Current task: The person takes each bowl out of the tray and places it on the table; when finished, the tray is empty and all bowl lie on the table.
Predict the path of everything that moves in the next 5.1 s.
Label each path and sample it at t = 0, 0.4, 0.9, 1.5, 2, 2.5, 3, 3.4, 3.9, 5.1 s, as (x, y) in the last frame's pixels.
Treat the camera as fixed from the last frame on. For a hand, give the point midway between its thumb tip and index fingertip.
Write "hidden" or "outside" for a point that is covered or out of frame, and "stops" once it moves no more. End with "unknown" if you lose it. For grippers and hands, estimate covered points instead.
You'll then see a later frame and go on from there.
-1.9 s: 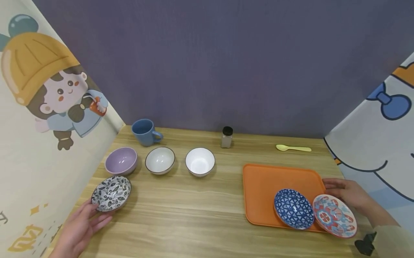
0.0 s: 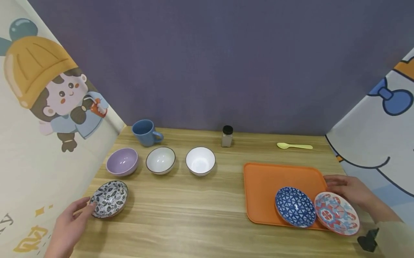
blue geometric patterned bowl: (296, 207) (296, 207) (296, 207) (296, 207) (296, 207) (296, 207) (295, 207) (295, 207) (295, 208) (277, 190)
left hand: (90, 199) (117, 176) (186, 177) (241, 175) (266, 183) (278, 197) (286, 202) (287, 202) (287, 202) (266, 182)

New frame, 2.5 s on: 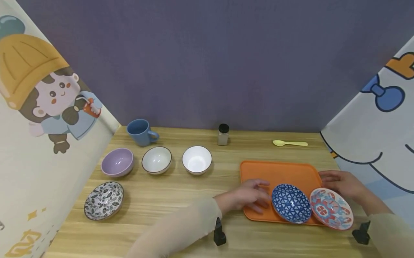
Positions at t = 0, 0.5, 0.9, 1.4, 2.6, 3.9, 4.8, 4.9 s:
blue geometric patterned bowl: (291, 204) (292, 204) (291, 204) (291, 205) (274, 187) (179, 184) (156, 198) (156, 198)
left hand: (274, 195) (282, 199) (283, 199) (283, 199) (262, 180) (165, 185) (141, 203) (141, 203)

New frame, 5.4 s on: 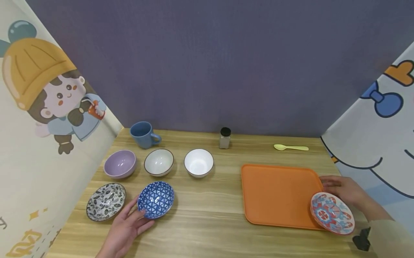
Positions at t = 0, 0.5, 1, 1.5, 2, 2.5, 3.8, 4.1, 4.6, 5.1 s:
left hand: (140, 204) (141, 205) (141, 206) (140, 193) (189, 163) (245, 154) (319, 199) (326, 206) stops

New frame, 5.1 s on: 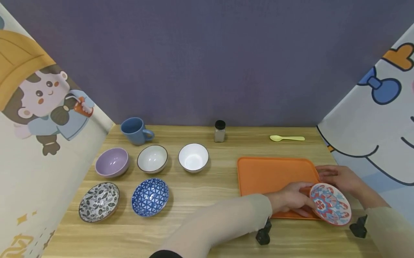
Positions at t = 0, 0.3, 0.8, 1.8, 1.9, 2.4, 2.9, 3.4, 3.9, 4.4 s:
red and blue floral bowl: (331, 204) (329, 204) (325, 202) (291, 175) (285, 173) (249, 170) (218, 181) (211, 195) (204, 192) (202, 193)
left hand: (322, 198) (322, 197) (317, 194) (278, 168) (272, 166) (235, 167) (203, 183) (196, 196) (190, 195) (187, 197)

